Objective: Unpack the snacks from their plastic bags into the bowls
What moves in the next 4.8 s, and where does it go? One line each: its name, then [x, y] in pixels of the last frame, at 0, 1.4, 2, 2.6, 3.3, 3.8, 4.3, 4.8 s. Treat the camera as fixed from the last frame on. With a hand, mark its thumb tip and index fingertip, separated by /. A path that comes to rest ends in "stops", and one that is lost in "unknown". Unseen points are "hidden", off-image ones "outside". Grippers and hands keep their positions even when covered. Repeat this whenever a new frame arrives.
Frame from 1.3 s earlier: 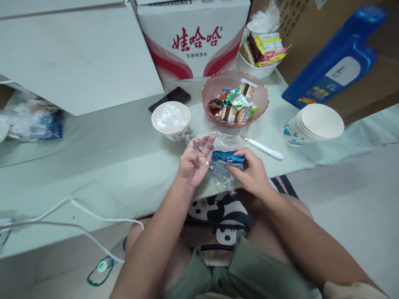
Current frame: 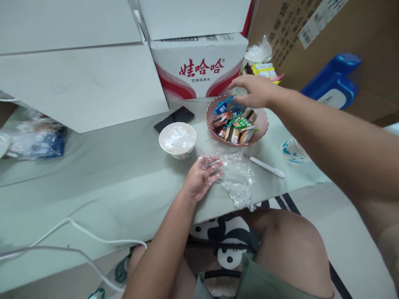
clear plastic wrapper: [234, 174] [236, 173] [232, 171] [234, 172] [228, 182] [233, 183] [225, 186] [239, 185]
left hand: [211, 180]/[209, 161] [209, 177]/[207, 156] [224, 182]/[228, 184] [219, 190]/[207, 186] [194, 175]/[193, 176] [209, 169]/[205, 160] [200, 159]/[202, 156] [238, 183]/[229, 184]
right hand: [234, 94]/[235, 92] [251, 186]/[236, 175] [246, 190]/[233, 179] [260, 178]/[257, 183] [267, 174]/[270, 164] [231, 209]/[223, 190] [242, 187]/[234, 183] [248, 177]/[239, 185]

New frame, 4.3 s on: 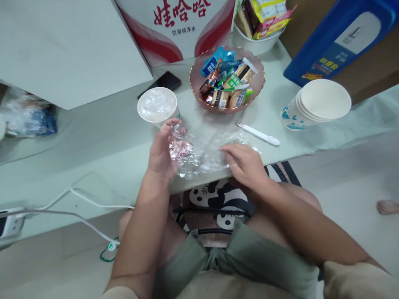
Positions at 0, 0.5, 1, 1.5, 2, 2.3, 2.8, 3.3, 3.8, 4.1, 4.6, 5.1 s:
clear plastic wrapper: [206, 154] [216, 153] [221, 139] [223, 140] [208, 157] [200, 149] [176, 146] [186, 153] [195, 137] [131, 121] [164, 98] [185, 88]
paper cup stuffed with plastic: [158, 107] [158, 107] [158, 107] [158, 107] [158, 107] [158, 107] [158, 107] [158, 107] [158, 107] [158, 107] [158, 107] [182, 101]
left hand: [173, 125]/[180, 124] [213, 148]/[208, 152] [201, 146]/[188, 123] [199, 145]/[204, 143] [208, 143]/[197, 149] [206, 154]/[203, 151] [190, 146]/[190, 143] [174, 147]/[183, 152] [208, 149]/[205, 143] [140, 134]/[140, 137] [171, 116]/[165, 126] [176, 115]/[174, 118]
right hand: [225, 155]/[218, 152] [229, 144]/[221, 153] [246, 147]/[256, 135] [235, 149]/[232, 141] [220, 158]/[229, 128] [217, 149]/[223, 133] [208, 135]/[202, 133] [222, 137]/[220, 149] [205, 151]/[205, 151] [208, 144]/[203, 146] [204, 150]/[199, 157] [242, 107]/[239, 106]

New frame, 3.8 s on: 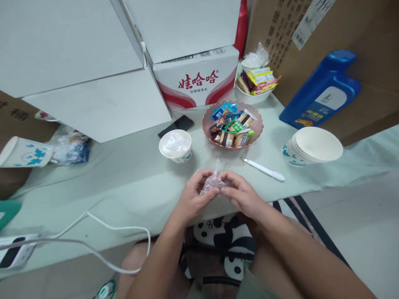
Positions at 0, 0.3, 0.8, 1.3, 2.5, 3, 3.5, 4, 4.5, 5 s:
clear plastic wrapper: [213, 183] [167, 169] [186, 144] [202, 135] [225, 110] stops
paper cup stuffed with plastic: [176, 146] [176, 146] [176, 146] [196, 141] [220, 121] [222, 115] stops
pink scalloped snack bowl: [232, 126] [232, 126] [232, 126] [234, 125] [258, 116] [263, 113] [270, 112] [265, 103] [259, 98] [258, 86]
white bowl with yellow and pink snacks: [255, 87] [255, 87] [255, 87] [255, 87] [255, 87] [255, 81] [248, 80] [246, 60] stops
left hand: [220, 186]/[216, 179] [165, 172]/[164, 173] [187, 153]/[181, 160] [191, 152]/[189, 153] [225, 133]/[219, 114] [267, 95]/[263, 95] [276, 83]/[264, 87] [266, 100]/[258, 101] [261, 113]/[258, 111] [266, 96]/[263, 95]
right hand: [217, 188]/[217, 186] [219, 180]/[214, 180] [216, 185]/[210, 191] [247, 148]/[245, 147] [253, 133]/[249, 137] [254, 139]/[255, 132] [251, 140]/[256, 130] [251, 135]/[256, 126] [256, 136]/[257, 132] [253, 137]/[252, 133]

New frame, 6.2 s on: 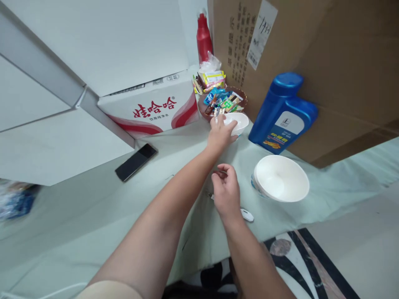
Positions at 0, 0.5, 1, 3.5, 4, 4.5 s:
empty white plastic bowl: hidden hidden hidden outside [25, 188] [146, 226]
left hand: [234, 136]/[235, 124] [228, 129]/[228, 106] [123, 212]/[109, 210] [14, 260]/[7, 258] [28, 258]/[16, 258] [49, 246]/[41, 253]
right hand: [214, 174]/[217, 168] [214, 173]/[215, 168] [164, 209]/[169, 204] outside unknown

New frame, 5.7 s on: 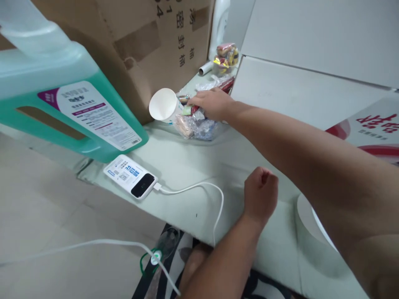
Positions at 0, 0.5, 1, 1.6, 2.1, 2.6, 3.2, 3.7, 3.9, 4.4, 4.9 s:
clear plastic snack bag: [195, 108] [195, 113] outside outside outside outside outside outside outside outside outside
red and green snack packets: hidden hidden [394, 169] outside outside outside outside outside outside outside outside
left hand: [271, 178]/[272, 185] [290, 180]/[283, 191] [275, 170]/[275, 178] outside outside unknown
right hand: [203, 111]/[187, 105] [205, 118]/[186, 108] outside/[319, 127] outside outside outside outside outside outside outside outside

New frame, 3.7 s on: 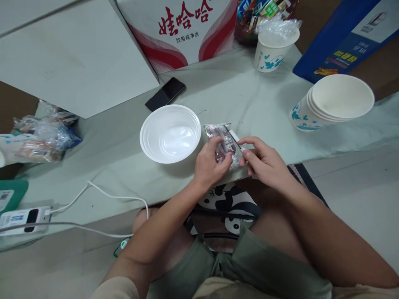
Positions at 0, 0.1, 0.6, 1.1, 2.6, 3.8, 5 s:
clear plastic snack bag: [223, 145] [225, 146] [224, 146] [232, 150] [229, 159] [230, 152] [223, 163]
red and green snack packets: [223, 146] [225, 147] [222, 145] [229, 151] [231, 163] [228, 155] [233, 156]
white craft knife: [237, 140] [237, 142] [281, 189] [271, 129] [272, 140] stops
left hand: [229, 154]/[224, 142] [228, 159]/[226, 143] [227, 154]/[223, 138] [236, 164]/[226, 136] [222, 160]/[217, 142] [229, 153]/[216, 166] [209, 149]/[208, 163]
right hand: [241, 149]/[237, 145] [239, 151]/[235, 147] [270, 184]/[262, 178] [266, 137]/[266, 129] [235, 152]/[232, 141] [226, 169]/[230, 151] [226, 149]/[223, 147]

